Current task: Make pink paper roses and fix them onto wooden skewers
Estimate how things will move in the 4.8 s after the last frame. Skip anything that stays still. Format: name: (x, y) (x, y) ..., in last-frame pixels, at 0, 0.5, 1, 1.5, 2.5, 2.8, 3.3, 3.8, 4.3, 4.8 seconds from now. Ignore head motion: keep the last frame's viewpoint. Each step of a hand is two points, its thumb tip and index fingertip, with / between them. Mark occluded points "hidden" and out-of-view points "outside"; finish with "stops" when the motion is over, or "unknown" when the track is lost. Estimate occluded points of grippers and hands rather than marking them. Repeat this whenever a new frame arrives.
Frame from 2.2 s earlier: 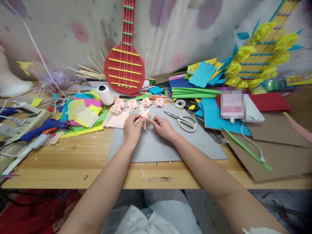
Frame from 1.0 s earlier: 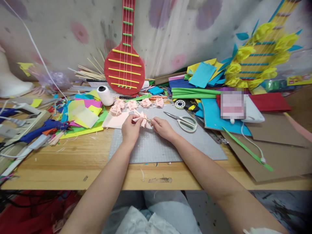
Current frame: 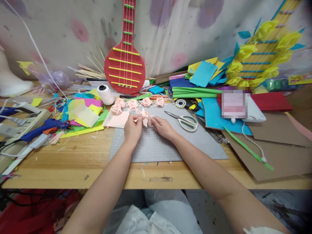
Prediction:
wooden skewer: hidden hidden hidden (151, 121) (152, 123) (152, 123) (155, 125) (157, 127) (152, 122) (152, 122)
right hand: (151, 119)/(151, 126) (149, 123)/(148, 116) (150, 120)/(144, 116) (150, 121)/(144, 117) (148, 129)/(141, 121) (154, 117)/(155, 112) (151, 116)/(150, 115) (150, 116)/(149, 118) (147, 123)/(153, 120) (148, 122)/(154, 121)

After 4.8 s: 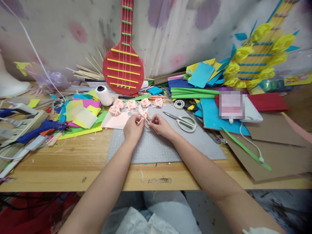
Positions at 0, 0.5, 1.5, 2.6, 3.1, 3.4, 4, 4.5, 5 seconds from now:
wooden skewer: (150, 123) (149, 126) (156, 117) (156, 116) (154, 112) (155, 112) (153, 113) (150, 115) (150, 115)
left hand: (144, 121)/(142, 121) (138, 115)/(136, 117) (143, 121)/(143, 119) (143, 120)/(140, 114) (147, 124)/(147, 114) (146, 122)/(149, 115) (145, 121)/(149, 119) (144, 120)/(145, 123) (145, 120)/(144, 120)
right hand: (147, 123)/(152, 122) (150, 128)/(154, 126) (156, 120)/(155, 118) (152, 120)/(152, 116) (151, 120)/(150, 118) (152, 119)/(150, 118) (151, 121)/(148, 120) stops

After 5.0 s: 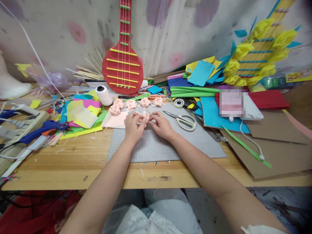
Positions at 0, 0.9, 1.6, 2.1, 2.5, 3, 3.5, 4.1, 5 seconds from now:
wooden skewer: (150, 114) (153, 119) (153, 119) (152, 120) (152, 121) (151, 122) (150, 123) hidden hidden
right hand: (150, 122)/(148, 122) (155, 120)/(154, 121) (153, 122)/(153, 124) (153, 122)/(151, 123) (152, 124)/(153, 123) (151, 124)/(153, 124) (149, 122)/(150, 123) (146, 122)/(148, 122) (152, 116)/(153, 119)

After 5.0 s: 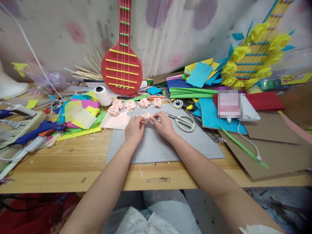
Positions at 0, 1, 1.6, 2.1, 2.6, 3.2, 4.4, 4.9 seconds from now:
left hand: (142, 124)/(145, 122) (142, 117)/(143, 118) (139, 113)/(137, 118) (138, 113)/(137, 120) (139, 119)/(132, 115) (137, 119)/(135, 121) (139, 119)/(137, 120) (138, 119)/(138, 118)
right hand: (151, 117)/(152, 120) (146, 121)/(149, 115) (144, 124)/(148, 121) (145, 125)/(147, 125) (147, 123)/(150, 124) stops

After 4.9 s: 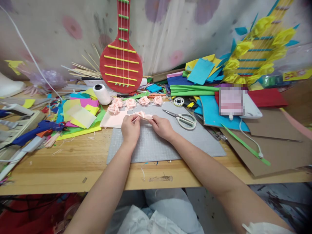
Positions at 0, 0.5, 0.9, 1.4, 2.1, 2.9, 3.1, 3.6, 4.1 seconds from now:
right hand: (149, 120)/(150, 122) (149, 120)/(149, 125) (147, 122)/(149, 122) (148, 122)/(149, 123) (146, 126)/(146, 123) stops

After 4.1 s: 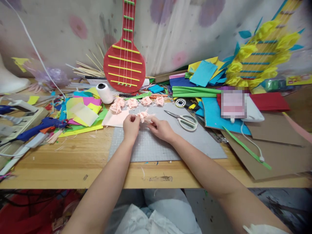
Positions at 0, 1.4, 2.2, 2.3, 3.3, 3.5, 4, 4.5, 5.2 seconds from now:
pink paper rose with twisted stem: (143, 116) (144, 116) (145, 114) (144, 114) (140, 112) (141, 112) (142, 113) (142, 113) (133, 109)
wooden skewer: hidden hidden hidden hidden (149, 118) (150, 118) (150, 119) (149, 119) (145, 123)
left hand: (139, 116)/(138, 120) (141, 118)/(141, 117) (141, 117)/(140, 117) (140, 116)/(140, 116) (137, 116)/(136, 117) (137, 116)/(136, 118) (138, 117)/(137, 118) (140, 116)/(137, 116) (129, 114)/(130, 113)
right hand: (148, 126)/(148, 123) (149, 123)/(151, 124) (148, 124)/(150, 124) (148, 123)/(150, 123) (150, 121)/(151, 121) (152, 119)/(152, 121) (152, 119)/(153, 124) (152, 119)/(153, 124) (153, 126)/(155, 125)

